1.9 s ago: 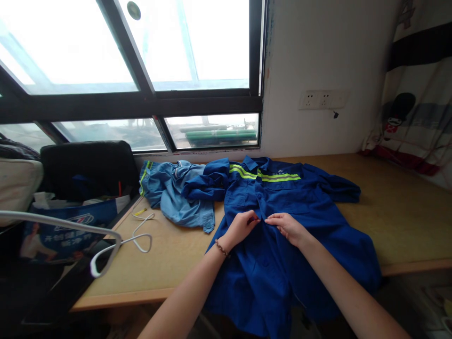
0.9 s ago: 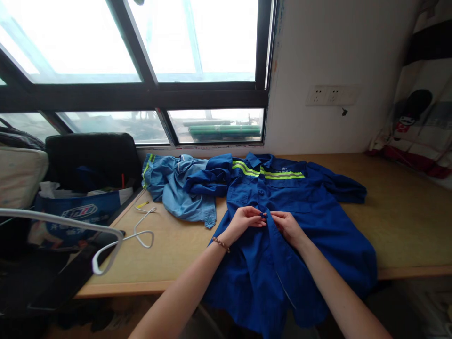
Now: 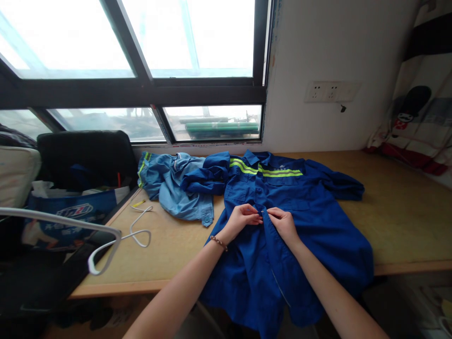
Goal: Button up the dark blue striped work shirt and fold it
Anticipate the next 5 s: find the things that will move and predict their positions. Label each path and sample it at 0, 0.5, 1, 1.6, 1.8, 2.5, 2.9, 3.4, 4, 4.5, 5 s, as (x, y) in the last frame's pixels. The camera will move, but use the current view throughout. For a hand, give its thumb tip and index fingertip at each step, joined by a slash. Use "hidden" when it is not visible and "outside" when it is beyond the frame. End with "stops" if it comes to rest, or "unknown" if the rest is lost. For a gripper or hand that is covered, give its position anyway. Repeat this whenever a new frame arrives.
dark blue striped work shirt: (278, 221) (277, 221) (277, 222) (277, 222) (277, 222) (284, 204) (286, 206) (286, 208) (284, 213) stops
left hand: (260, 215)/(258, 214) (262, 216)/(261, 216) (260, 213)/(255, 210) (261, 217)/(255, 208) (260, 217)/(256, 209) (262, 194)/(260, 188) (261, 197)/(261, 193) (269, 210)/(269, 206) (274, 220)/(268, 220) (272, 213)/(270, 210) (273, 214)/(272, 212)
right hand: (267, 214)/(262, 212) (265, 216)/(263, 218) (261, 217)/(261, 216) (259, 220)/(258, 211) (260, 220)/(258, 211) (270, 216)/(271, 210) (284, 215)/(280, 210) (287, 211)/(278, 207) (284, 218)/(276, 212) (286, 213)/(277, 210) (285, 217)/(278, 211)

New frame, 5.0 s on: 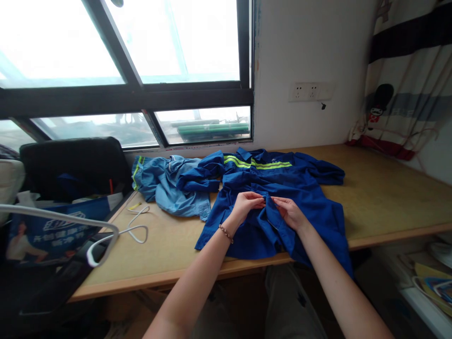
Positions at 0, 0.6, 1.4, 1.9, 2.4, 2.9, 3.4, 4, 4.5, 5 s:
left hand: (265, 200)/(264, 199) (266, 202)/(266, 201) (267, 202)/(265, 202) (266, 203)/(266, 203) (265, 201)/(262, 202) (268, 205)/(263, 200) (260, 201)/(256, 198) (257, 196)/(254, 195) (255, 224)/(259, 223) (265, 226)/(263, 223)
right hand: (275, 201)/(269, 198) (269, 205)/(268, 202) (272, 202)/(270, 199) (268, 205)/(268, 203) (266, 206)/(267, 204) (271, 202)/(271, 202) (272, 212)/(271, 203) (281, 197)/(276, 194) (287, 195)/(283, 192) unknown

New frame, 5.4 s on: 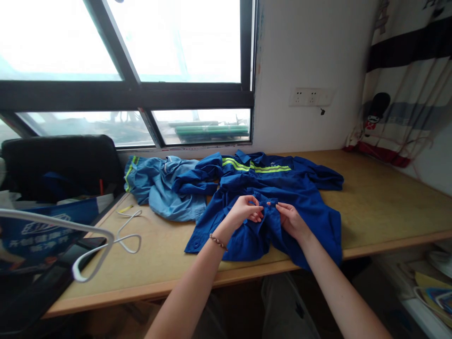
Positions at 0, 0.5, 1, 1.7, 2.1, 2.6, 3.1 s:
right hand: (277, 205)/(272, 202) (276, 205)/(270, 205) (272, 210)/(270, 211) (266, 215)/(268, 217) (265, 213)/(266, 209) (270, 206)/(270, 211) (270, 208)/(273, 219)

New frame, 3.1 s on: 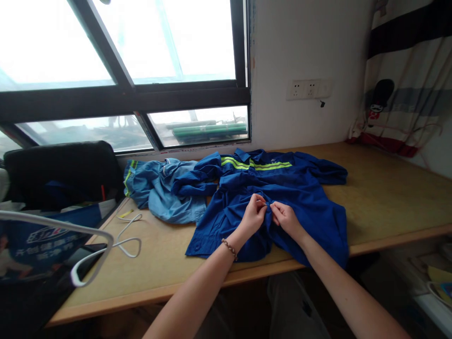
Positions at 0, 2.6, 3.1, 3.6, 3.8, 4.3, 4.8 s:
dark blue striped work shirt: (272, 202) (277, 219) (306, 206) (295, 214) (298, 216) (299, 228) (298, 221)
left hand: (268, 207)/(265, 203) (212, 215)/(210, 217) (172, 191)/(172, 189) unknown
right hand: (270, 207)/(274, 217) (284, 190)/(282, 181) (311, 174)/(314, 168) (300, 180)/(303, 174) (277, 207)/(274, 196) (272, 220)/(269, 207) (263, 239)/(263, 222)

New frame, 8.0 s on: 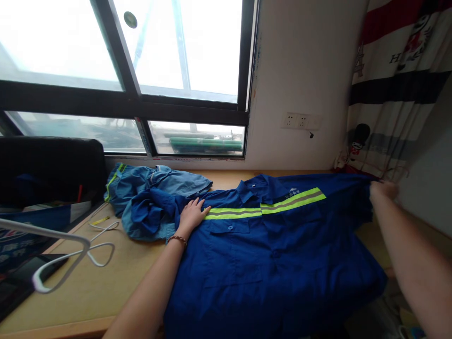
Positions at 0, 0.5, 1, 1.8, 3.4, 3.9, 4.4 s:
dark blue striped work shirt: (272, 247) (269, 249) (268, 248) (263, 251) (266, 249) (265, 249) (270, 250)

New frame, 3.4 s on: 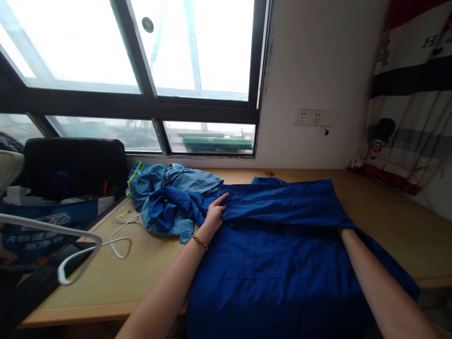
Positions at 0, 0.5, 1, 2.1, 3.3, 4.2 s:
left hand: (228, 207)/(226, 194) (228, 206)/(224, 196) (178, 201)/(171, 199) unknown

